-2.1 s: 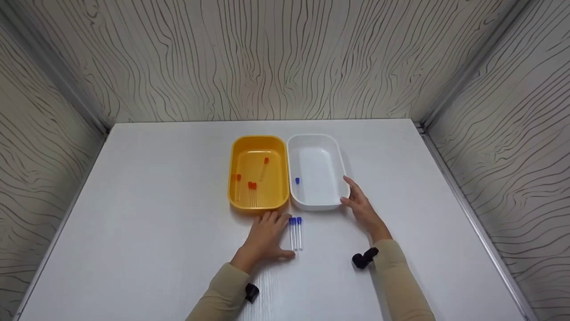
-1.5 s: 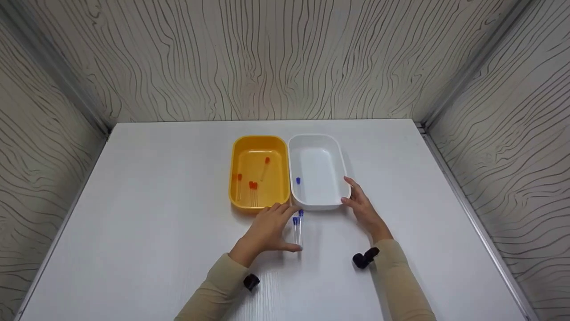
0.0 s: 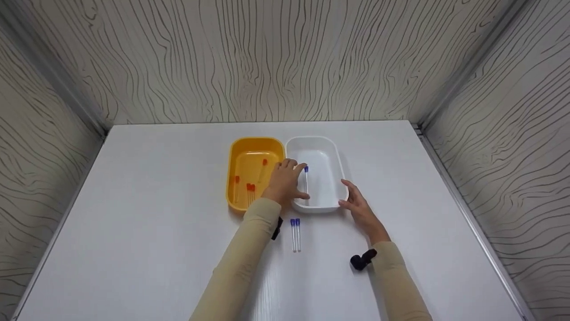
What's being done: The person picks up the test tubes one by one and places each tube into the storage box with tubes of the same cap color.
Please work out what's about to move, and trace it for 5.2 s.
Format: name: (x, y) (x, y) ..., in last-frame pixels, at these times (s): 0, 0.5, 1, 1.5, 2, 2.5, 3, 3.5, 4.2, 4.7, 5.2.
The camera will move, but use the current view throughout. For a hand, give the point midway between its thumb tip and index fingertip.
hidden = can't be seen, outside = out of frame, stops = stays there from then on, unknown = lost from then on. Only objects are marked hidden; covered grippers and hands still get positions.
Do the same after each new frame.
left hand: (315, 188) (311, 183) (314, 182) (312, 191) (311, 206) (309, 229) (305, 241) (303, 243) (303, 243) (303, 244) (308, 238)

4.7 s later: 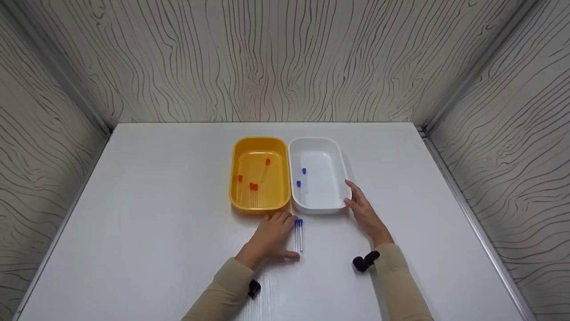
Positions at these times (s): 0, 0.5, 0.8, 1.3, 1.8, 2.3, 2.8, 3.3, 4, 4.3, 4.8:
clear test tube with blue cap: (297, 236) (302, 233) (309, 224) (319, 206) (324, 192) (322, 185) (320, 187) (323, 189) (320, 197) stops
left hand: (305, 245) (310, 239) (318, 231) (329, 213) (333, 199) (330, 192) (329, 195) (332, 195) (327, 193) (324, 199) (320, 214)

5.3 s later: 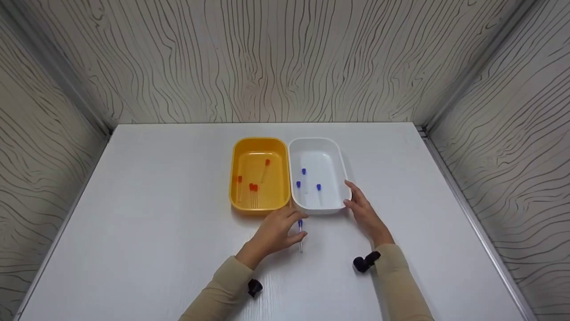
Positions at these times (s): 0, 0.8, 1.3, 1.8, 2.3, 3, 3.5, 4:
clear test tube with blue cap: (301, 236) (301, 236) (301, 236) (302, 237) (306, 236) (313, 225) (319, 211) (328, 192)
left hand: (315, 232) (310, 241) (310, 242) (311, 244) (315, 243) (321, 233) (327, 218) (335, 200)

